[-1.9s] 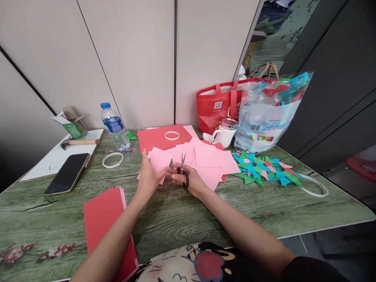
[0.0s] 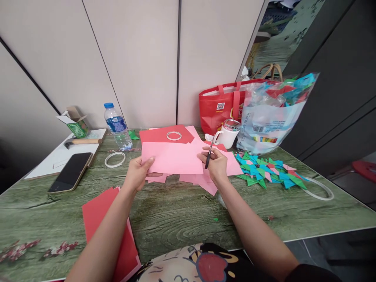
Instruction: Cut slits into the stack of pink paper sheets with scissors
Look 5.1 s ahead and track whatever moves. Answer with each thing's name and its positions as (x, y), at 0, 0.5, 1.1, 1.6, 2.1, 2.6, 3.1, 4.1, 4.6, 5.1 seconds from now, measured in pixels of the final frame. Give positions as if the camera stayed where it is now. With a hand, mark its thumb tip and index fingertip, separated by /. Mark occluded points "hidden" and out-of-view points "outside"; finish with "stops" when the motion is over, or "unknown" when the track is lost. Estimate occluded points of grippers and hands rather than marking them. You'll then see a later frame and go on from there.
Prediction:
black-handled scissors: (209, 156) (177, 181) (182, 178) stops
pink paper sheet: (173, 157) (150, 137) (170, 146) (170, 148) (170, 147) (170, 147) (169, 147) (169, 146) (169, 146) (173, 150)
left hand: (157, 158)/(157, 157) (141, 150)/(140, 146) (156, 157)/(156, 153) (156, 157)/(156, 153) (156, 157)/(156, 154) (156, 157)/(156, 154) (156, 157)/(156, 153) (155, 157)/(156, 154) (155, 157)/(157, 155) (158, 159)/(159, 155)
right hand: (199, 155)/(204, 149) (170, 186)/(167, 179) (171, 184)/(170, 174) (171, 184)/(169, 175) (171, 184)/(170, 175) (171, 184)/(169, 175) (172, 184)/(169, 176) (171, 181)/(171, 177) (173, 181)/(171, 177) (172, 182)/(171, 173)

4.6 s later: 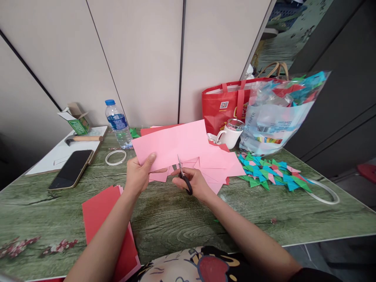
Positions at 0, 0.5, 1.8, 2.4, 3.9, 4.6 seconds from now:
pink paper sheet: (170, 145) (174, 149) (175, 147) (175, 147) (172, 153) (167, 154)
left hand: (157, 156)/(158, 154) (160, 158)/(161, 154) (160, 158)/(160, 155) (160, 158)/(161, 156) (163, 161)/(164, 159) (162, 161)/(164, 159)

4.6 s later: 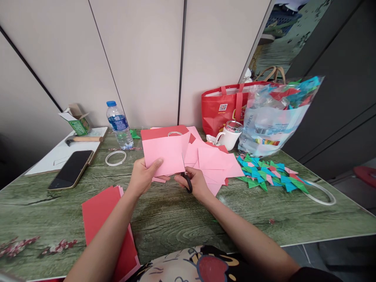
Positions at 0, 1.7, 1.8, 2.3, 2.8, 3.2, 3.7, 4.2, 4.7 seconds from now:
black-handled scissors: (186, 178) (199, 169) (199, 169) (185, 175) (177, 186) stops
pink paper sheet: (167, 154) (182, 164) (179, 166) (156, 149) (162, 152) (164, 154) stops
left hand: (163, 161)/(164, 159) (189, 197)/(188, 168) (189, 193)/(189, 169) (164, 157)/(159, 148) (168, 163)/(168, 162) stops
right hand: (175, 178)/(178, 178) (192, 163)/(196, 161) (191, 164)/(195, 162) (176, 176)/(175, 173) (167, 192)/(164, 184) (167, 191)/(166, 181) (167, 194)/(166, 181) (167, 191)/(167, 182) (167, 188)/(167, 182)

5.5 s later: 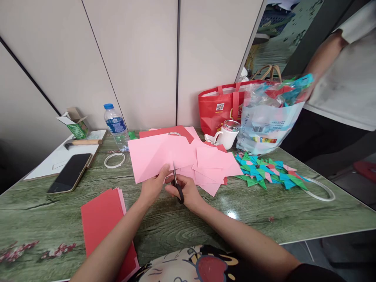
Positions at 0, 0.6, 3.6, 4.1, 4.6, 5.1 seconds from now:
black-handled scissors: (177, 183) (178, 182) (181, 179) (181, 179) (185, 172) (195, 165)
pink paper sheet: (163, 155) (165, 158) (171, 157) (171, 157) (165, 159) (159, 161)
right hand: (166, 188)/(166, 184) (166, 188)/(170, 177) (169, 181)/(174, 175) (170, 181)/(173, 174) (176, 172)/(176, 172) (186, 164)/(189, 160)

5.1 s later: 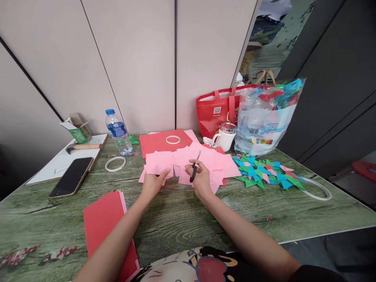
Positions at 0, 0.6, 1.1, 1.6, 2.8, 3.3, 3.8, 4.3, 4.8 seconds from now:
black-handled scissors: (194, 167) (210, 161) (222, 158) (186, 174) (184, 175) (185, 175) (185, 175) (186, 175) (191, 171)
pink paper piece: (197, 157) (200, 153) (207, 161) (207, 161) (207, 161) hidden hidden hidden hidden
pink paper sheet: hidden hidden hidden hidden hidden hidden hidden (160, 166) (175, 161)
left hand: (171, 170)/(168, 174) (167, 177)/(149, 157) (163, 180)/(150, 160) (168, 177)/(149, 156) (166, 179)/(157, 171) (163, 178)/(158, 173) (166, 180)/(160, 174) (165, 183)/(167, 182) (163, 172)/(169, 171)
right hand: (185, 166)/(189, 162) (205, 156)/(213, 154) (216, 155)/(225, 149) (177, 173)/(179, 167) (173, 178)/(176, 171) (177, 171)/(175, 169) (177, 172)/(176, 171) (179, 171)/(178, 172) (190, 160)/(186, 165)

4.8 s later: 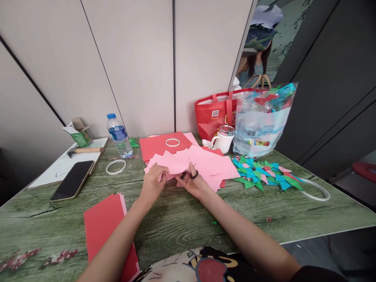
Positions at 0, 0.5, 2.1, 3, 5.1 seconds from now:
black-handled scissors: (191, 173) (194, 169) (176, 188) stops
pink paper sheet: (175, 163) (172, 158) hidden (159, 163) hidden
left hand: (163, 174)/(169, 173) (173, 173)/(171, 163) unknown
right hand: (190, 162)/(186, 167) (184, 168)/(189, 169) (165, 194)/(164, 185) (165, 193)/(164, 185) (167, 190)/(166, 186)

